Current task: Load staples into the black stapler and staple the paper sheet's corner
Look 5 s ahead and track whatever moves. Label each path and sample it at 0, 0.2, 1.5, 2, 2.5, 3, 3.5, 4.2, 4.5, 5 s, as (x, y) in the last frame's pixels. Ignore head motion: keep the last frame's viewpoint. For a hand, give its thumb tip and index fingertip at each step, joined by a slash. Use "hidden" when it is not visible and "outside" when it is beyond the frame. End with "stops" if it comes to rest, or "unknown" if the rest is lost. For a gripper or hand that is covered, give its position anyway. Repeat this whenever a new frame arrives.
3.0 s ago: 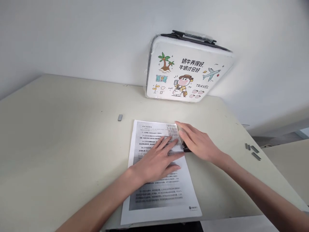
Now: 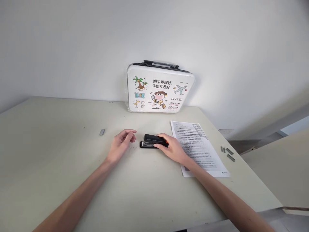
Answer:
black stapler: (154, 141) (154, 142) (154, 143) (155, 142) (154, 141) (155, 142) (152, 145) (157, 136) (159, 133) (158, 137)
short gray staple strip: hidden hidden hidden hidden hidden hidden hidden (128, 140) (131, 144) (133, 145)
left hand: (135, 131)/(137, 135) (134, 131)/(136, 134) (125, 129)/(128, 131) (125, 128)/(128, 130) (123, 127)/(126, 128) (132, 127)/(135, 130) (134, 133)/(141, 136) (131, 131)/(136, 131) (141, 143)/(142, 129) (143, 143)/(145, 135)
right hand: (155, 144)/(156, 140) (155, 145)/(156, 140) (167, 137)/(162, 140) (168, 136)/(163, 142) (168, 135)/(164, 141) (158, 147)/(159, 141) (163, 147)/(156, 150) (167, 141)/(160, 140) (168, 138)/(163, 137) (166, 141)/(162, 139)

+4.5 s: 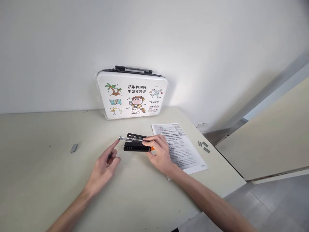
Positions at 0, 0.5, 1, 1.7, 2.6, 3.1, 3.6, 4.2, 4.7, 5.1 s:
black stapler: (138, 143) (139, 146) (139, 148) (138, 150) (95, 138) stops
short gray staple strip: (109, 159) (111, 161) hidden hidden hidden (115, 165) (123, 168) (190, 144) (194, 144) (197, 144)
left hand: (120, 157)/(121, 140) (122, 157)/(124, 146) (113, 154)/(117, 150) (116, 156)/(120, 155) (122, 162)/(125, 161) (109, 151)/(120, 153) (115, 150)/(130, 154) (117, 149)/(129, 153) stops
right hand: (148, 146)/(142, 146) (147, 149)/(142, 148) (145, 151)/(141, 150) (144, 152)/(140, 152) (96, 141)/(98, 134) (118, 168)/(113, 159) (123, 174)/(121, 167) (189, 147)/(190, 143) (195, 143)/(196, 138) (168, 149)/(166, 140)

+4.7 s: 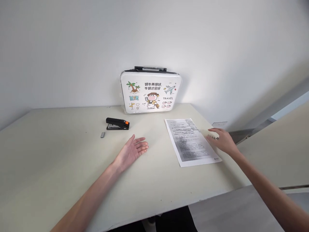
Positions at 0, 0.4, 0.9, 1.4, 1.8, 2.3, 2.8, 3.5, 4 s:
printed paper sheet: (190, 141) (190, 141) (187, 143) (171, 151) (148, 174) (132, 179) (120, 173) (124, 164) (124, 164)
left hand: (136, 135)/(144, 139) (136, 136)/(145, 140) (137, 136)/(145, 141) (140, 137)/(144, 140) (136, 140)/(136, 140) (128, 150)/(131, 144) (114, 139)/(118, 134) (101, 136)/(100, 136) (102, 135)/(99, 135)
right hand: (207, 136)/(208, 132) (180, 139)/(177, 131) (171, 142)/(169, 134) (155, 150)/(154, 141) (137, 160)/(135, 152) (156, 150)/(153, 146) (144, 158)/(141, 147) (143, 155)/(139, 146) (143, 156)/(140, 143)

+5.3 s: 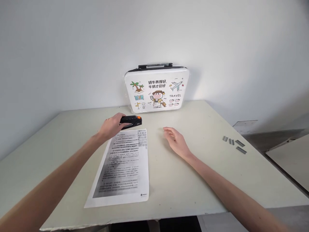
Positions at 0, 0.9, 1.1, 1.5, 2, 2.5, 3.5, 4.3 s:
black stapler: (130, 122) (169, 144) stops
gray staple strip: (107, 134) (107, 134) (107, 134) (107, 134) (107, 134) (107, 134) (104, 134) (100, 136)
left hand: (128, 122)/(125, 120) (161, 152)/(158, 135) (153, 154)/(150, 139) (151, 153)/(150, 142) (154, 151)/(155, 144) (157, 147)/(156, 147) (105, 136)/(106, 133) (101, 134)/(98, 133)
right hand: (165, 132)/(163, 130) (174, 132)/(171, 133) (174, 131)/(171, 133) (174, 131)/(171, 135) (174, 131)/(171, 134) (169, 147)/(168, 142) stops

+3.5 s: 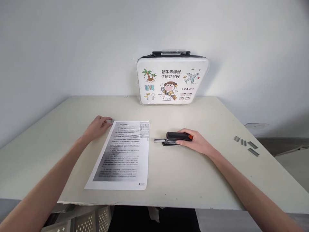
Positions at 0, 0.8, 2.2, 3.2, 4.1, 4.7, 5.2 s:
black stapler: (178, 138) (178, 138) (178, 137) (177, 138) (173, 142) stops
printed paper sheet: (123, 152) (123, 152) (123, 152) (123, 152) (123, 152) (128, 163) (137, 161)
left hand: (111, 123)/(112, 120) (108, 121)/(105, 120) (158, 138)/(160, 137) (157, 145)/(157, 145) (158, 146)/(155, 140) (124, 197)/(140, 177) (132, 191)/(153, 176)

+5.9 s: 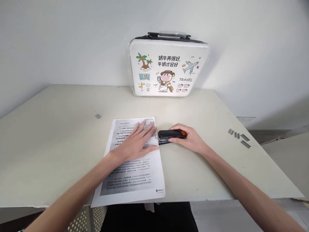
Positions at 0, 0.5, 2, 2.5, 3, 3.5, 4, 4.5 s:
black stapler: (172, 136) (169, 136) (161, 141) (158, 140) (161, 138) (160, 140) (167, 137) (175, 134)
right hand: (169, 140)/(169, 133) (172, 130)/(168, 129) (148, 128)/(147, 126) (149, 128)/(147, 124) (151, 126)/(149, 121) (150, 127)/(148, 122) (150, 129)/(146, 123) (148, 128)/(144, 122)

